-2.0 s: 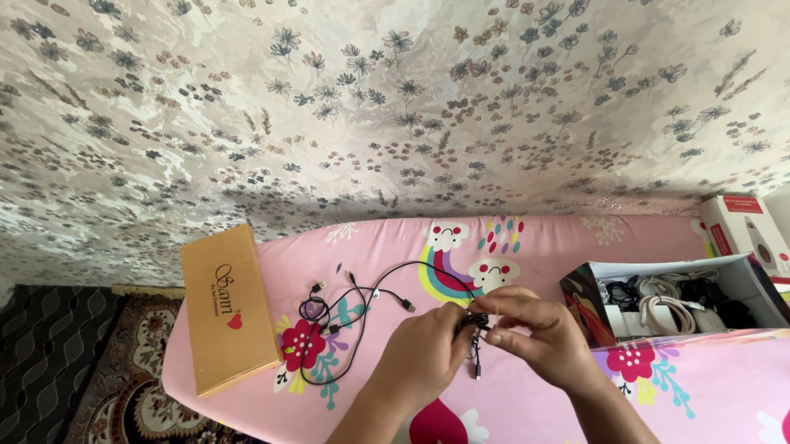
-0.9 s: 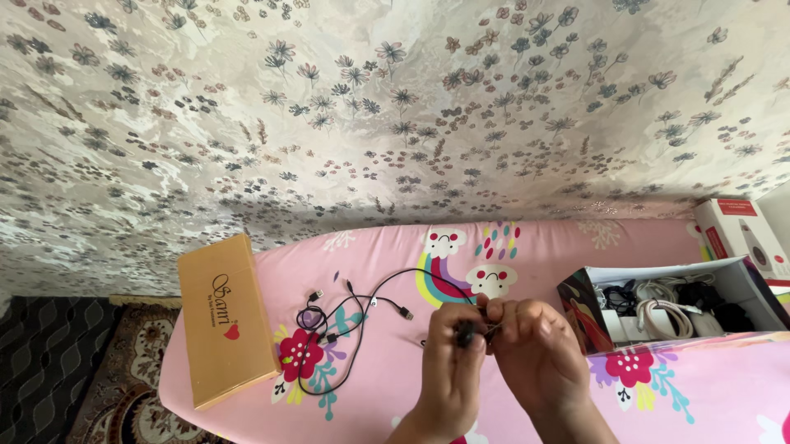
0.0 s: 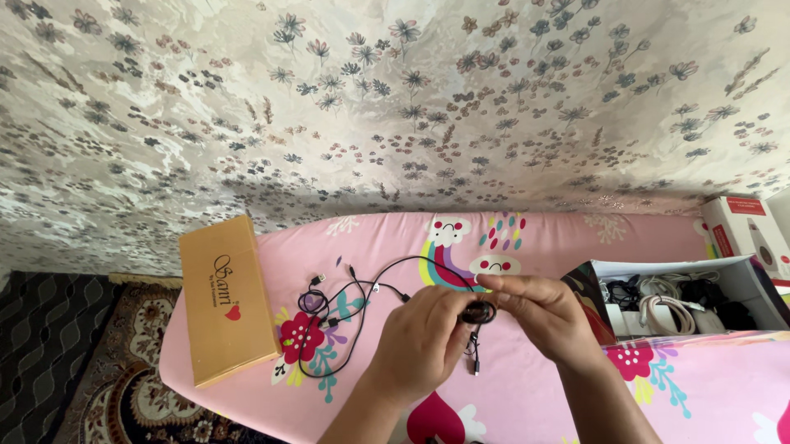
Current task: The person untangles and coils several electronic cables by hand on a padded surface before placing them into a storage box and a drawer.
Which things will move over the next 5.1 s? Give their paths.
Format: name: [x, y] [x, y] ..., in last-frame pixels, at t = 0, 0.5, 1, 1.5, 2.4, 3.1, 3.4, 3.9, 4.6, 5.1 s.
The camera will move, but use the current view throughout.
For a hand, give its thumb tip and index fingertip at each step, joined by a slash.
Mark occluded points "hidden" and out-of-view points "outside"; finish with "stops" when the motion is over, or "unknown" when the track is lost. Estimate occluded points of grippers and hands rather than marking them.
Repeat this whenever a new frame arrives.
black cable tied in a narrow bundle: [476, 312] [469, 294] [466, 283] [460, 281] [456, 311] [434, 305] [406, 304] [378, 310] [376, 315] [373, 318]
left hand: [469, 323]/[469, 295] [452, 306]/[453, 288] [450, 301]/[451, 282] [475, 298]/[460, 273] [465, 321]/[455, 310] [434, 314]/[424, 300] [398, 311]/[387, 300] [363, 322]/[365, 304] [344, 327]/[350, 310] [336, 334]/[344, 327]
right hand: [505, 297]/[487, 283] [481, 293]/[470, 278] [465, 310]/[464, 286] [488, 298]/[494, 270] [489, 302]/[489, 290] [457, 296]/[459, 284] [432, 294]/[433, 281] [398, 303]/[394, 291] [397, 298]/[394, 290] [374, 329]/[368, 311]

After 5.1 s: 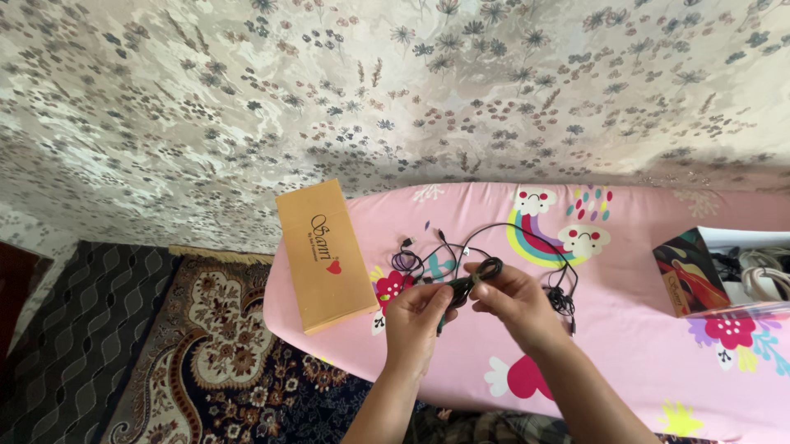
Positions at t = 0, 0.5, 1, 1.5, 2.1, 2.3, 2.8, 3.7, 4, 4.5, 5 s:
black cable tied in a narrow bundle: [467, 284] [453, 297] [589, 318] outside [648, 272] [647, 270] [639, 280] stops
coiled pale pink cable: [768, 284] [768, 284] [768, 284] [768, 284] [768, 284] [768, 284] [768, 284] [746, 241] [740, 247] [738, 236] [718, 255]
left hand: [447, 291]/[451, 287] [445, 311]/[440, 302] [546, 304]/[550, 295] [599, 264]/[586, 236] [602, 261]/[588, 234] stops
right hand: [482, 290]/[472, 274] [472, 298]/[468, 272] [620, 321]/[616, 307] outside [673, 271]/[685, 270] [670, 272]/[673, 270] [668, 285]/[662, 290] [746, 275]/[731, 270] [717, 271]/[714, 262] [727, 252]/[732, 258] [711, 265]/[715, 272]

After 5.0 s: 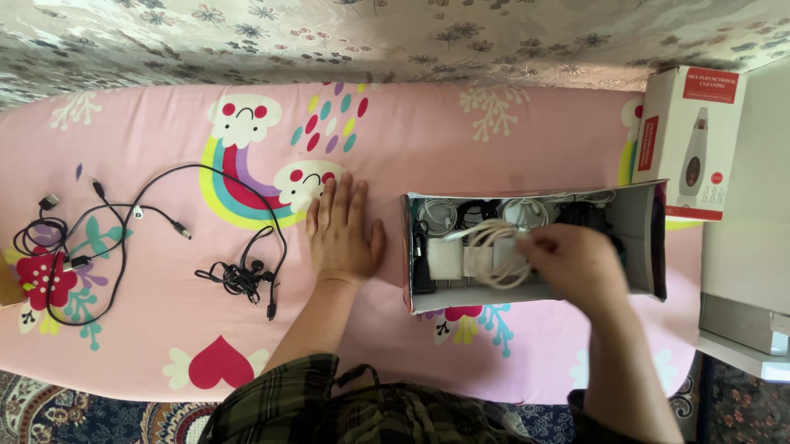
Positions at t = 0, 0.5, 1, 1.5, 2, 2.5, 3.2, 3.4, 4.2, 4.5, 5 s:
coiled pale pink cable: [497, 254] [465, 262] [471, 289] stops
tangled black earphones: [239, 276] [239, 276] [239, 276] [239, 276] [239, 276] [239, 276] [239, 276] [239, 276] [103, 325] [63, 367] outside
black USB cable with round loops: [42, 233] [42, 233] [42, 233] [42, 233] [42, 233] [42, 233] [42, 233] [42, 233] [42, 233] [42, 233] [56, 249]
left hand: [378, 224]/[361, 181] [377, 224]/[362, 183] [375, 223]/[360, 181] [376, 226]/[360, 181] [385, 255]/[367, 214] [66, 355]/[41, 337] [85, 350]/[75, 322] [104, 360]/[79, 328] [48, 322]/[44, 328] [31, 369]/[40, 354] outside
right hand: [518, 245]/[531, 248] [482, 259]/[497, 259] [585, 246]/[592, 242] [583, 252]/[595, 256] [590, 259]/[604, 243] [305, 327]/[303, 309] outside outside outside outside outside/[149, 443]

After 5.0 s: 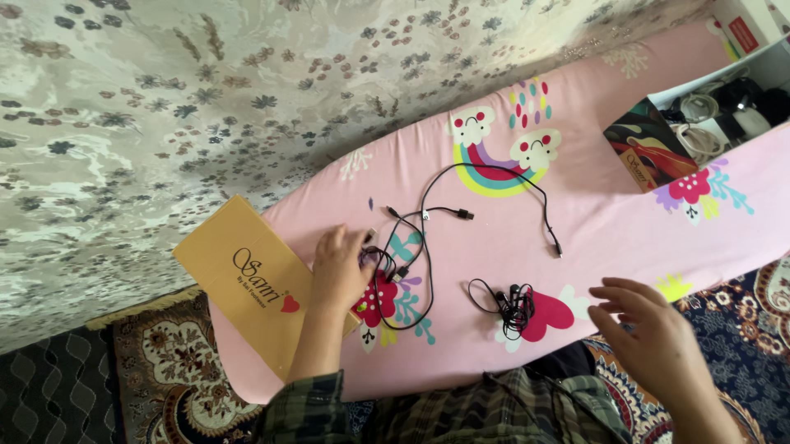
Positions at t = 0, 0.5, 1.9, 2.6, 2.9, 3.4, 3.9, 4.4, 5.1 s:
black USB cable with round loops: [374, 261] [410, 276] [501, 280] [541, 298] [572, 276] [626, 300] [670, 328] [774, 374] outside
left hand: [368, 258]/[364, 235] [398, 266]/[405, 275] [423, 240]/[431, 260] [448, 265]/[441, 256] [387, 196]/[388, 230] [365, 146]/[374, 182] [527, 188]/[528, 255] outside outside
right hand: [591, 308]/[594, 292] [510, 298]/[501, 268] [614, 291]/[589, 288] [671, 313]/[677, 332] outside/[781, 341] outside outside outside outside

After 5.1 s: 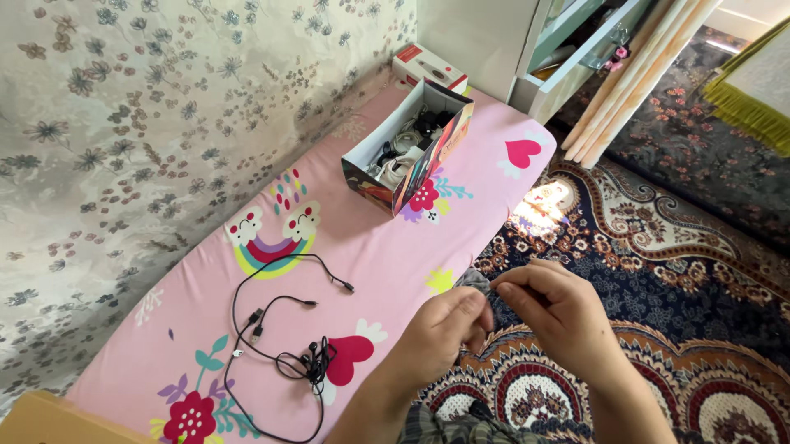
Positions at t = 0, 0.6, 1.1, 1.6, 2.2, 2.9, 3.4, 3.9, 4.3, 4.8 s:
black USB cable with round loops: [485, 296] [461, 300] [440, 278] [459, 330] [440, 306] [433, 295] [463, 356] [425, 310] [426, 300] [444, 334]
left hand: [480, 297]/[491, 328] [447, 283]/[462, 261] [437, 287]/[444, 258] [442, 317]/[480, 336] [448, 316]/[453, 280] [433, 309]/[442, 274] [453, 366]/[488, 342] [379, 301]/[434, 279] [400, 303]/[433, 266] [432, 313]/[447, 355]
right hand: [505, 291]/[502, 285] [467, 317]/[460, 300] [469, 338]/[468, 332] [491, 306]/[489, 302] [459, 316]/[452, 305] [464, 353]/[463, 348] [484, 302]/[479, 305] [443, 347]/[438, 357] [450, 367]/[447, 359] [463, 329]/[456, 321]

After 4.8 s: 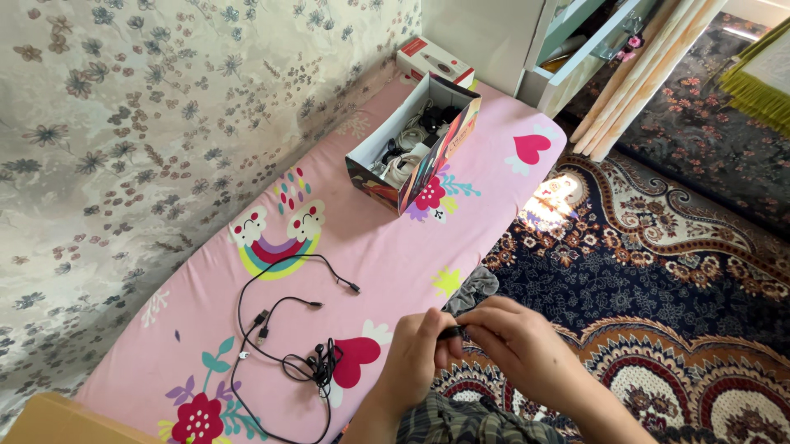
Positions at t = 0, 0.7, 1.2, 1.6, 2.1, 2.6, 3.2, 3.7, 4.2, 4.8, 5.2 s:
black USB cable with round loops: [451, 333] [463, 314] [464, 333] [460, 310] [473, 315] [471, 318] [463, 330] [481, 346] [475, 336] [480, 318] [478, 323]
left hand: [439, 312]/[454, 353] [459, 314]/[461, 286] [461, 323]/[465, 302] [454, 307]/[453, 292] [477, 314]/[474, 314] [468, 308]/[473, 316] [467, 324]/[469, 314] [489, 347]/[489, 332] [479, 326]/[482, 317] [476, 317]/[479, 318] [474, 316]/[480, 318]
right hand: [470, 328]/[463, 319] [475, 314]/[472, 312] [476, 310]/[463, 321] [463, 329]/[466, 313] [482, 317]/[488, 308] [489, 316]/[482, 304] [500, 311]/[495, 319] [492, 320]/[484, 328] [485, 323]/[483, 319] [493, 312]/[493, 301] [498, 315]/[495, 316]

